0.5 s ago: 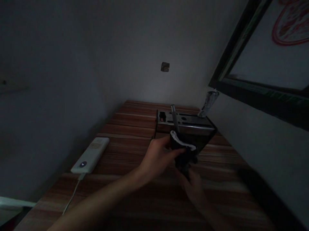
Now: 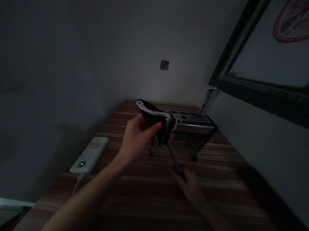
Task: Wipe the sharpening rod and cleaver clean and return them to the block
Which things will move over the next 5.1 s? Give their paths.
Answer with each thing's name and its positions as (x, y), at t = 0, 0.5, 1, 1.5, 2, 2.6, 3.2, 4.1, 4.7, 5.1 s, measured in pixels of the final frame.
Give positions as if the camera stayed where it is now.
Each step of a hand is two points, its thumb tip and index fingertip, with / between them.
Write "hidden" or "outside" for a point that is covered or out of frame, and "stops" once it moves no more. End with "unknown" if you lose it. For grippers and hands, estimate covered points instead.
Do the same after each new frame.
steel sharpening rod with black handle: (169, 147) (167, 146) (171, 150) (174, 140) (178, 133) (177, 134) (172, 129) (165, 144) (164, 144) (166, 146)
black cloth with white edge: (157, 120) (153, 116) (162, 123) (178, 142) (188, 155) (186, 154) (182, 146) (150, 115) (148, 114) (153, 117)
left hand: (163, 123)/(160, 119) (160, 120)/(155, 116) (168, 128)/(163, 123) (180, 144)/(176, 139) (187, 161)/(187, 149) (185, 161)/(184, 148) (181, 149)/(180, 141) (154, 118)/(151, 114) (153, 117)/(151, 114) (159, 121)/(154, 118)
right hand: (172, 171)/(170, 172) (172, 172)/(171, 175) (173, 172)/(172, 176) (176, 170)/(176, 176) (180, 170)/(180, 177) (179, 170)/(181, 177) (177, 167)/(177, 173) (173, 171)/(172, 172) (173, 172)/(171, 172) (173, 172)/(172, 175)

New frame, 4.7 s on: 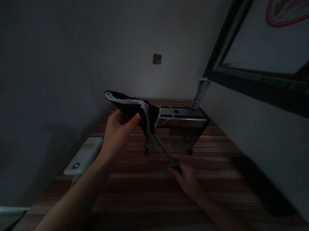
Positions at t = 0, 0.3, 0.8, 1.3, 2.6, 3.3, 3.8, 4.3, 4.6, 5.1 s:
steel sharpening rod with black handle: (158, 140) (161, 142) (168, 136) hidden (168, 124) (159, 139) (155, 138) (158, 139) (167, 146) (167, 125)
black cloth with white edge: (136, 110) (141, 113) (169, 137) (182, 150) (176, 143) (145, 114) (133, 107) (141, 110) (158, 124) (174, 142)
left hand: (141, 113)/(139, 110) (147, 117)/(144, 114) (171, 139)/(168, 134) (182, 156)/(182, 146) (175, 146)/(174, 134) (152, 120)/(146, 111) (141, 111)/(137, 107) (148, 116)/(144, 111) (163, 129)/(158, 121) (176, 145)/(174, 135)

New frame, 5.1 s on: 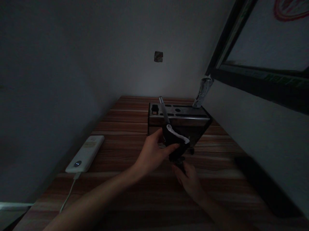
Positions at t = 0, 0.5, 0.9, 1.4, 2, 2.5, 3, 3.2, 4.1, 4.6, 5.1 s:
steel sharpening rod with black handle: (168, 124) (170, 128) (172, 128) (170, 124) (166, 139) (158, 136) (156, 137) (158, 137) (170, 125) (171, 127) (173, 126)
black cloth with white edge: (176, 141) (181, 148) (181, 147) (179, 142) (152, 117) (136, 105) (131, 104) (134, 106) (176, 142) (182, 149) (182, 148)
left hand: (177, 144)/(175, 134) (180, 155)/(179, 143) (180, 155)/(178, 142) (178, 147)/(177, 135) (157, 121)/(154, 115) (142, 110)/(140, 105) (137, 106)/(135, 105) (141, 109)/(139, 107) (178, 146)/(176, 138) (181, 155)/(180, 141) (182, 154)/(179, 140)
right hand: (172, 164)/(172, 169) (174, 165)/(177, 171) (174, 164)/(177, 170) (173, 161)/(175, 167) (169, 164)/(167, 163) (167, 166)/(166, 167) (168, 167)/(166, 167) (169, 167)/(167, 169) (173, 164)/(172, 168) (175, 164)/(178, 172) (175, 162)/(174, 167)

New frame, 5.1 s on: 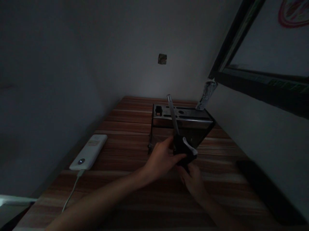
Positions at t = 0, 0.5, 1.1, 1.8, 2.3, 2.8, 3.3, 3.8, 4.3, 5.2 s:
steel sharpening rod with black handle: (176, 128) (169, 123) (163, 138) (160, 138) (171, 146) (169, 125) (173, 128) (173, 127) (168, 123) (159, 137)
black cloth with white edge: (184, 150) (177, 140) (150, 113) (139, 106) (161, 123) (178, 142) (184, 149) (184, 149) (178, 140) (140, 106)
left hand: (185, 155)/(182, 142) (178, 143)/(176, 132) (155, 118)/(150, 109) (147, 110)/(143, 108) (167, 127)/(161, 120) (179, 146)/(178, 135) (183, 156)/(182, 141) (183, 155)/(181, 140) (179, 145)/(176, 132) (146, 110)/(142, 105)
right hand: (177, 164)/(176, 168) (174, 164)/(173, 167) (170, 167)/(168, 167) (170, 168)/(169, 169) (172, 167)/(171, 169) (175, 165)/(174, 168) (177, 165)/(176, 169) (175, 164)/(175, 168) (173, 164)/(172, 167) (168, 169)/(166, 169)

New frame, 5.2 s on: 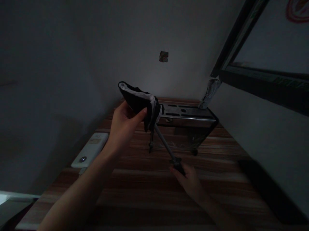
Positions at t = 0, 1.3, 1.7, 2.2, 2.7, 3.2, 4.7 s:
steel sharpening rod with black handle: (161, 136) (172, 132) (177, 124) (177, 126) (178, 127) (176, 124) (162, 137)
black cloth with white edge: (142, 104) (176, 133) (186, 147) (188, 150) (188, 150) (185, 144) (138, 104)
left hand: (148, 108)/(144, 103) (179, 137)/(175, 129) (186, 151)/(185, 138) (187, 156)/(185, 143) (187, 157)/(185, 142) (185, 149)/(182, 135) (144, 106)/(140, 104)
right hand: (170, 167)/(168, 168) (175, 165)/(174, 169) (178, 164)/(177, 167) (179, 165)/(180, 172) (178, 164)/(181, 173) (177, 163)/(177, 168) (174, 163)/(174, 163)

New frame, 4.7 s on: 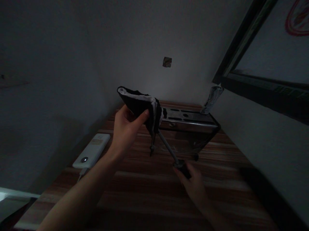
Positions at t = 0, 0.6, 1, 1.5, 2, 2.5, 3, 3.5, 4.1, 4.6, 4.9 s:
steel sharpening rod with black handle: (164, 141) (161, 139) (160, 141) (168, 138) (178, 129) (178, 127) (180, 126) (178, 127) (173, 131) (168, 141) (163, 138)
black cloth with white edge: (142, 108) (136, 104) (125, 98) (152, 114) (175, 138) (185, 149) (187, 149) (188, 152) (177, 136) (158, 117) (146, 108)
left hand: (149, 110)/(144, 108) (143, 106)/(139, 105) (135, 97)/(132, 99) (158, 116)/(154, 115) (178, 142)/(176, 136) (186, 154)/(186, 148) (190, 158)/(187, 147) (191, 158)/(187, 149) (182, 142)/(179, 133) (166, 123)/(160, 116) (154, 114)/(149, 110)
right hand: (175, 168)/(175, 167) (176, 166)/(176, 166) (176, 168)/(177, 165) (181, 170)/(180, 166) (187, 165)/(181, 166) (186, 164)/(184, 172) (186, 164)/(184, 171) (184, 166)/(183, 174) (179, 168)/(175, 170) (176, 169)/(171, 170) (174, 171)/(170, 172)

